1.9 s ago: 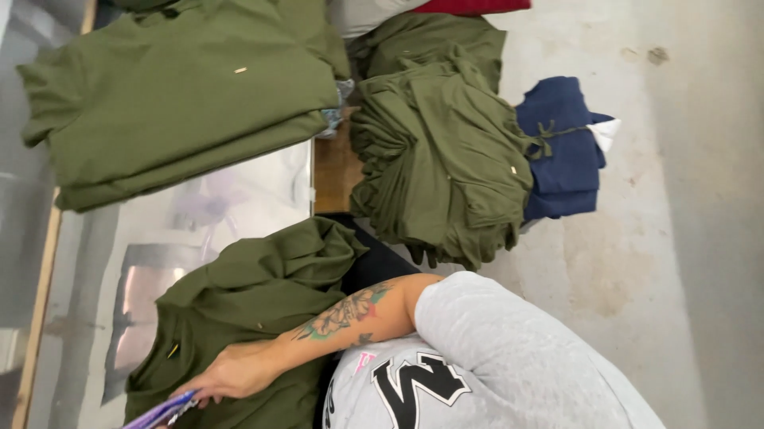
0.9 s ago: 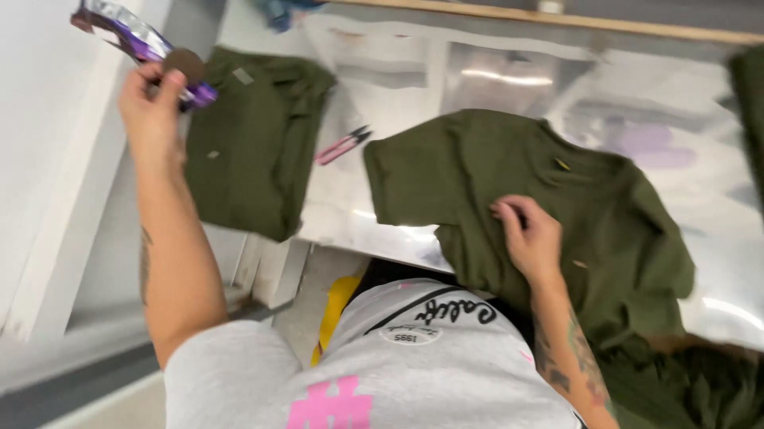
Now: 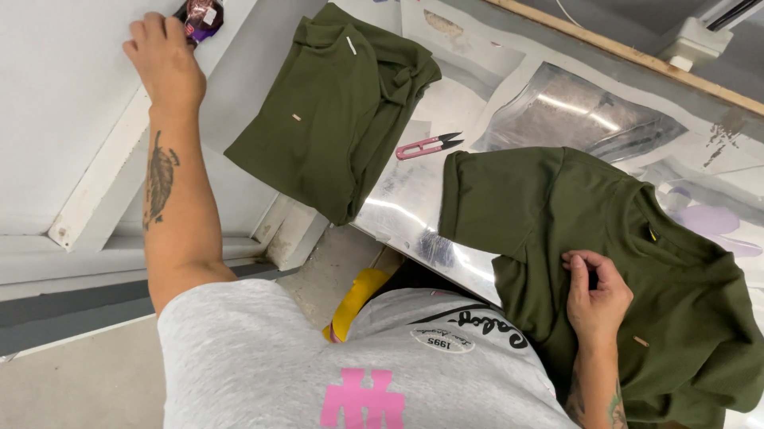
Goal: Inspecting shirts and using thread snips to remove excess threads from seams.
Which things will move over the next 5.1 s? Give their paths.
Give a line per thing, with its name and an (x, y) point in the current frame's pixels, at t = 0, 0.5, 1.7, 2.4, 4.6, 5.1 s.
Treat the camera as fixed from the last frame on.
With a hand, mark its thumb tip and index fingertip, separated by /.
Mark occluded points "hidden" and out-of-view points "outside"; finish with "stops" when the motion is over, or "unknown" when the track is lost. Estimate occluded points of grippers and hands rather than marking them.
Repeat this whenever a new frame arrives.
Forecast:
round chocolate cookie: (236, 27) (203, 30) (540, 213) (555, 224) hidden hidden
left hand: (182, 60)/(176, 40) (199, 25)/(192, 19) (530, 211)/(532, 197) outside unknown
right hand: (580, 257)/(573, 257) (579, 253)/(572, 253) (542, 216)/(550, 200) (570, 227)/(555, 207) outside outside

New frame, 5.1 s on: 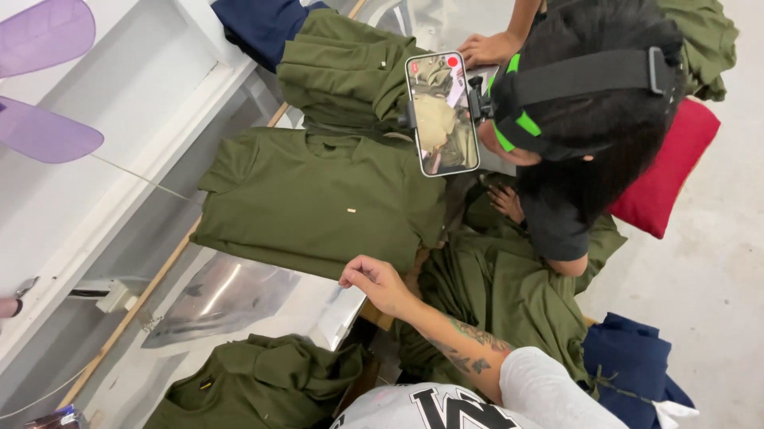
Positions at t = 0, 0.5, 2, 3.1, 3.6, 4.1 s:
right hand: (346, 273)/(343, 278) (344, 287)/(341, 294) (269, 381)/(271, 377) (279, 374)/(283, 375) (246, 426)/(248, 420) (215, 422)/(209, 410)

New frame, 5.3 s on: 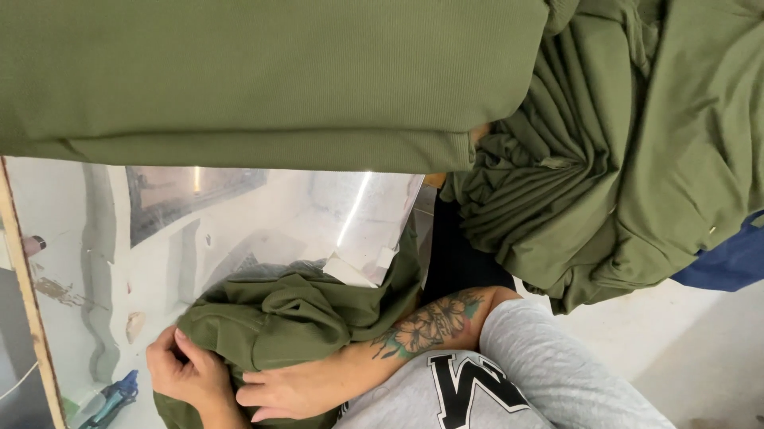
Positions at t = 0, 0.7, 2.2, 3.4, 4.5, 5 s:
olive green t-shirt: (281, 334) (279, 334) (231, 410) (269, 363) (261, 415) (256, 419)
pink thread snips: outside outside outside (202, 410) (145, 411) outside
left hand: (172, 333)/(178, 332) (170, 330)/(176, 328) outside (219, 394)/(205, 399) (168, 376)/(155, 366) (125, 420)/(110, 407)
right hand: (252, 422)/(257, 401) (251, 420)/(254, 401) (187, 313)/(191, 308) (216, 286)/(244, 242) (211, 370)/(224, 375) (245, 388)/(228, 358)

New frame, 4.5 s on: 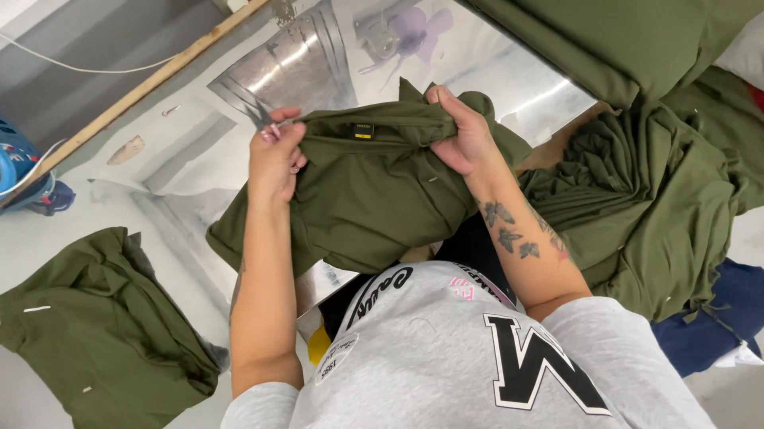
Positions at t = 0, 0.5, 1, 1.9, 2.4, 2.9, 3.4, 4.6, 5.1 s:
pink thread snips: (273, 130) (228, 136) (341, 153) (330, 150) (337, 161) (322, 163) (325, 160) (359, 143) (344, 148)
left hand: (301, 126)/(296, 114) (261, 121)/(250, 109) (371, 144)/(359, 137) (354, 142)/(352, 138) (357, 144)/(354, 135) (350, 145)/(345, 141) (344, 156)/(342, 151) (361, 149)/(360, 132) (363, 147)/(361, 141)
right hand: (439, 89)/(432, 104) (401, 143)/(401, 119) (374, 134)/(374, 135) (370, 135)/(369, 138) (371, 143)/(368, 141) (367, 145)/(363, 134) (353, 144)/(356, 135) (377, 135)/(370, 136) (372, 139)/(370, 140)

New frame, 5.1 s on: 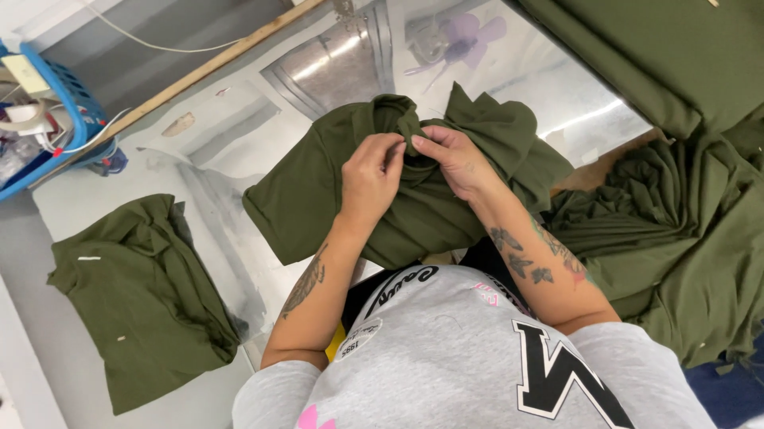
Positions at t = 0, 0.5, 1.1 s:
pink thread snips: (384, 145) (369, 148) (358, 139)
left hand: (401, 146)/(401, 140) (392, 146)/(391, 142) (382, 134)/(382, 135)
right hand: (411, 139)/(409, 140) (407, 136)/(405, 138) (393, 130)/(395, 132)

